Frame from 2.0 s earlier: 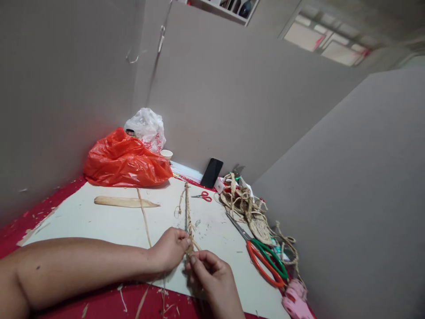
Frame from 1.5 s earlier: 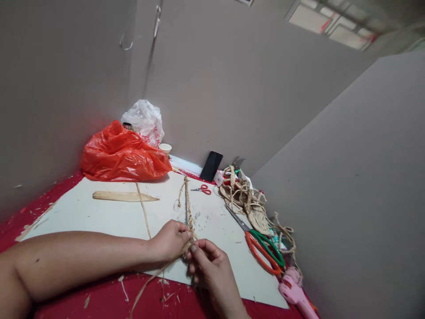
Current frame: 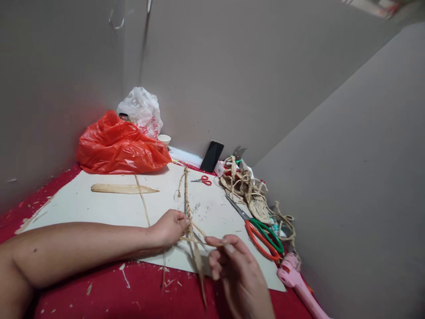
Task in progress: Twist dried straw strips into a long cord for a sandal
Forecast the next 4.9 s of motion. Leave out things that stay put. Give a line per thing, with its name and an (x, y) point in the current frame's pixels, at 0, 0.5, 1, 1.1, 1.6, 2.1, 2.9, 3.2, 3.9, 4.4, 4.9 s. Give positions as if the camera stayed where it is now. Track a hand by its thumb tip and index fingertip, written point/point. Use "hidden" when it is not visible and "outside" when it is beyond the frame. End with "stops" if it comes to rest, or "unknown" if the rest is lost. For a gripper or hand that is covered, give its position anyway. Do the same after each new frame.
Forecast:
left hand: (193, 221)/(188, 230) (193, 224)/(187, 233) (194, 227)/(188, 234) (193, 226)/(188, 233) (195, 222)/(187, 233) (196, 221)/(187, 237) (198, 222)/(189, 238) stops

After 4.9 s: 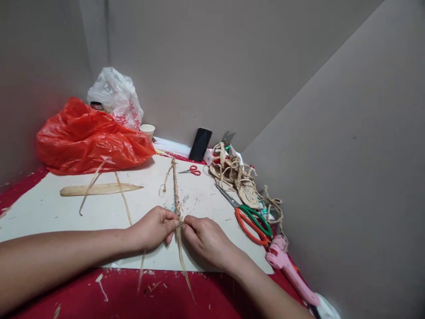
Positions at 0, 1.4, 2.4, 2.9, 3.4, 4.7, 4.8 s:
left hand: (182, 222)/(175, 238) (178, 223)/(173, 235) (176, 221)/(175, 228) (184, 219)/(176, 223) (182, 220)/(176, 219) (174, 221)/(177, 229) (175, 222)/(176, 231)
right hand: (188, 226)/(188, 237) (174, 228)/(171, 237) (174, 220)/(180, 232) (174, 226)/(174, 230) (172, 223)/(172, 230) (172, 219)/(179, 235) (172, 218)/(176, 236)

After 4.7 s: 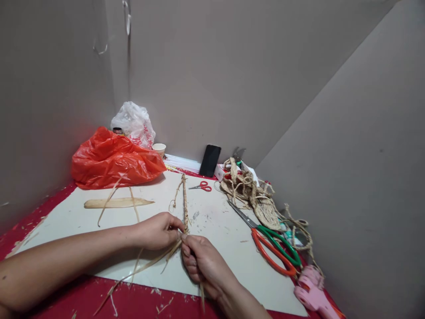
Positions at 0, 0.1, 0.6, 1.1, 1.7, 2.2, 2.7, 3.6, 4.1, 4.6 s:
braided straw cord: (186, 215) (186, 215) (184, 216) (186, 218) (184, 217) (185, 218) (185, 218) (184, 221) (184, 224) (184, 219)
left hand: (183, 237)/(186, 245) (183, 237)/(185, 247) (178, 252)/(187, 245) (182, 238)/(186, 248) (181, 243)/(182, 254) (179, 243)/(183, 254) (187, 244)/(181, 251) (185, 247)/(177, 253) (190, 249)/(185, 254) (187, 247)/(182, 259)
right hand: (181, 235)/(188, 252) (181, 233)/(185, 252) (178, 234)/(188, 259) (182, 234)/(193, 253) (183, 236)/(186, 252) (184, 241)/(189, 259) (188, 244)/(191, 261) (183, 254)/(182, 263) (180, 289)/(181, 299) (181, 243)/(184, 265)

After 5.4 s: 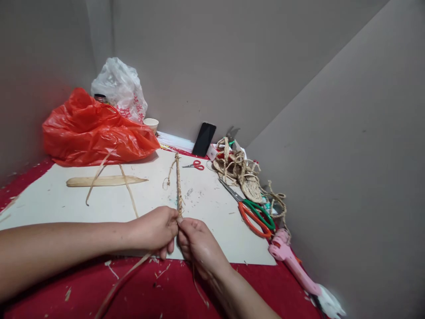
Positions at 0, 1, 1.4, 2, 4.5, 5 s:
curved dried straw strip: (96, 176) (96, 176) (96, 176) (96, 176) (85, 181) (112, 207)
left hand: (178, 233)/(181, 237) (182, 222)/(184, 235) (187, 221)/(184, 233) (191, 221)/(181, 233) (80, 193)/(83, 199) (120, 174)/(117, 178)
right hand: (177, 216)/(185, 238) (185, 223)/(185, 233) (183, 225)/(183, 239) (178, 227)/(175, 243) unknown

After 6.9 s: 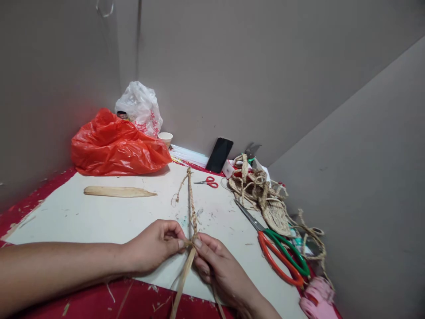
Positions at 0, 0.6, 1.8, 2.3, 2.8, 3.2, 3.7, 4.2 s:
left hand: (190, 246)/(185, 246) (189, 240)/(185, 240) (186, 243)/(181, 248) (187, 245)/(185, 255) (184, 256)/(186, 244) (178, 265)/(194, 231) (187, 263)/(199, 228) (189, 252)/(189, 242)
right hand: (194, 238)/(193, 252) (192, 239)/(186, 251) (185, 242)/(191, 259) (188, 237)/(188, 259) (188, 246)/(198, 266) (186, 247)/(192, 267) (186, 248)/(189, 258) (188, 248)/(190, 253)

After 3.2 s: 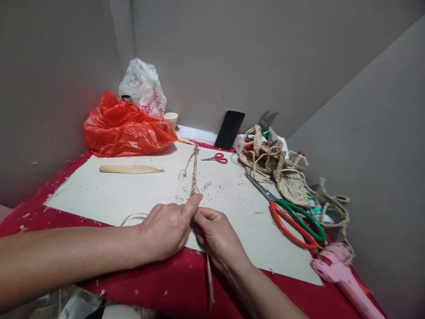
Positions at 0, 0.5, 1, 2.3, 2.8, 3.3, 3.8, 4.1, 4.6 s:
braided straw cord: (195, 179) (194, 177) (196, 187) (194, 185) (196, 187) (194, 186) (189, 192) (188, 187) (191, 186)
left hand: (183, 223)/(198, 196) (189, 218)/(201, 191) (192, 211)/(192, 205) (197, 210)/(192, 220) (195, 214)/(189, 219) (194, 215)/(189, 222) (193, 219)/(189, 223) (195, 217)/(189, 225) (197, 218)/(187, 220)
right hand: (189, 207)/(196, 224) (189, 208)/(193, 217) (192, 208)/(194, 215) (194, 212)/(189, 210) (200, 213)/(201, 224) (191, 216)/(193, 235) (176, 245)/(176, 255) (191, 212)/(188, 209) (190, 209)/(202, 229)

